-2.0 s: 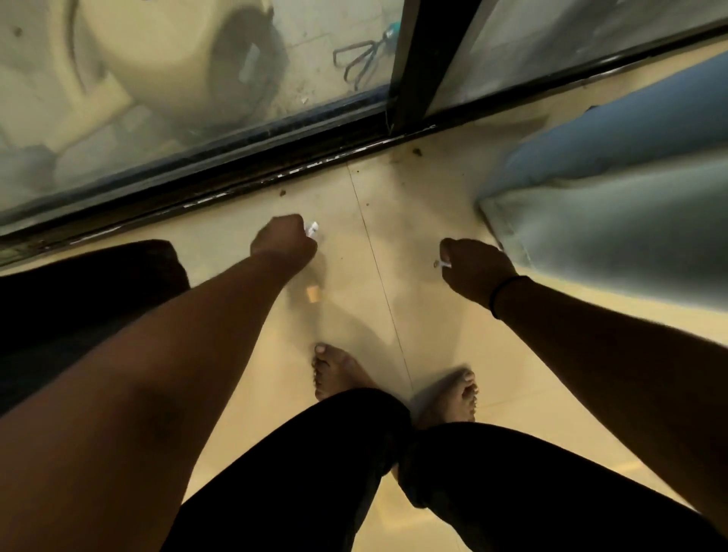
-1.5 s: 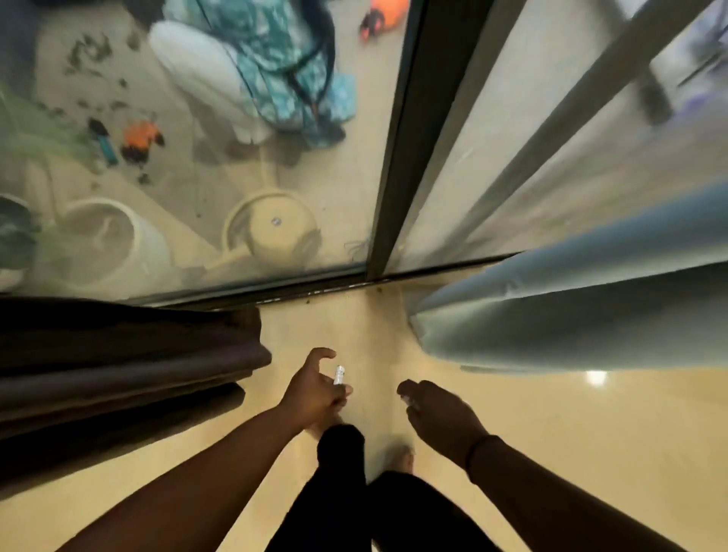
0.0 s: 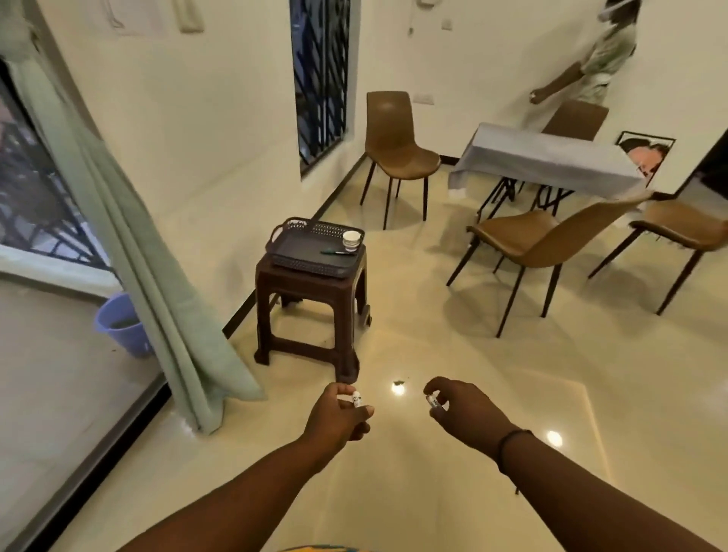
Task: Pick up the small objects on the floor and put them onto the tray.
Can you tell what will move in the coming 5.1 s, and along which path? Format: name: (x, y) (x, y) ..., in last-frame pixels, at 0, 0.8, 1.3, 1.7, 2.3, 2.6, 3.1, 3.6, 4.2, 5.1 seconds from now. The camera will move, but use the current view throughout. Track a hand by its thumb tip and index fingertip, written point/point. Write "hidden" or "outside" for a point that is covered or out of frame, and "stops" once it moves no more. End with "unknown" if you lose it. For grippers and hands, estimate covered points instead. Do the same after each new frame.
small white battery: (357, 399) (378, 296) (358, 235) (328, 251) (341, 259) hidden hidden hidden hidden hidden
small white battery: (433, 402) (419, 258) (391, 218) (354, 226) (351, 230) (350, 231) (347, 235) hidden hidden hidden
left hand: (371, 410)/(357, 394) (383, 293)/(378, 292) (364, 234)/(357, 232) (338, 252)/(330, 251) (342, 258)/(341, 260) (342, 258)/(339, 263) (342, 251)/(333, 254) (323, 318)/(307, 332) (254, 508)/(236, 546) unknown
right hand: (434, 405)/(425, 394) (421, 262)/(412, 259) (392, 220)/(386, 221) (356, 225)/(351, 228) (343, 248)/(342, 254) (342, 249)/(340, 256) (346, 248)/(335, 253) (313, 276)/(290, 278) (227, 449)/(186, 474) outside

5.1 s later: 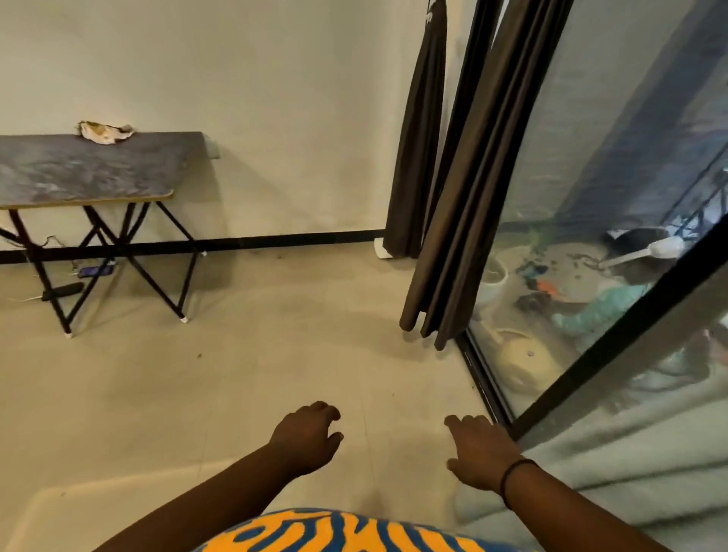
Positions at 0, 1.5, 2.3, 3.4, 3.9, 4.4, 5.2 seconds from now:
small white battery: hidden hidden (422, 290) (422, 290) (420, 294) (405, 273) (400, 272)
left hand: (345, 430)/(340, 410) (373, 194)/(369, 195) (406, 210)/(406, 214) (410, 269)/(408, 271) (410, 286)/(405, 289) (410, 271)/(412, 276) (405, 266)/(407, 275)
right hand: (446, 454)/(446, 414) (409, 191)/(415, 187) (450, 226)/(457, 231) (435, 284)/(432, 287) (424, 297)/(423, 298) (411, 270)/(412, 275) (430, 287)/(432, 290)

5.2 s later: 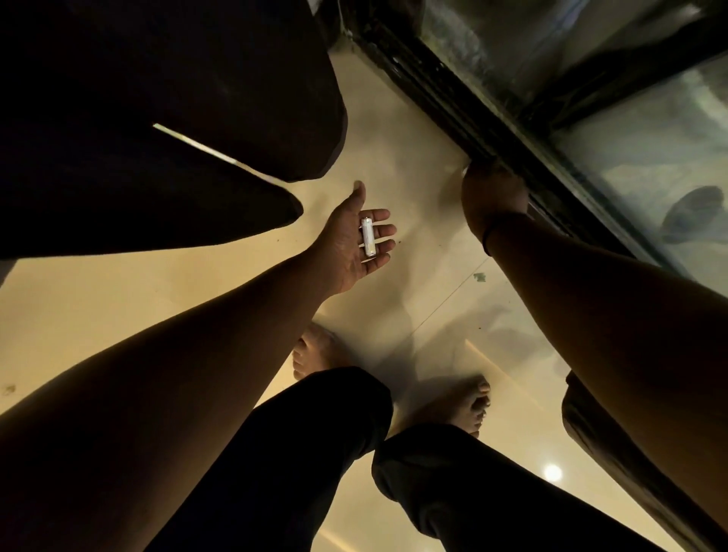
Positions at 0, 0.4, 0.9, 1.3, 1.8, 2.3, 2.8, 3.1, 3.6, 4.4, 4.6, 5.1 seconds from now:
small white battery: (369, 237) (356, 262) outside hidden hidden hidden hidden hidden hidden hidden outside hidden
small white battery: (460, 243) (451, 278) outside hidden hidden hidden outside hidden outside hidden outside outside
left hand: (363, 185)/(394, 216) (355, 209)/(383, 242) (247, 422)/(340, 509) unknown
right hand: (479, 178)/(484, 171) (458, 285)/(457, 270) outside unknown

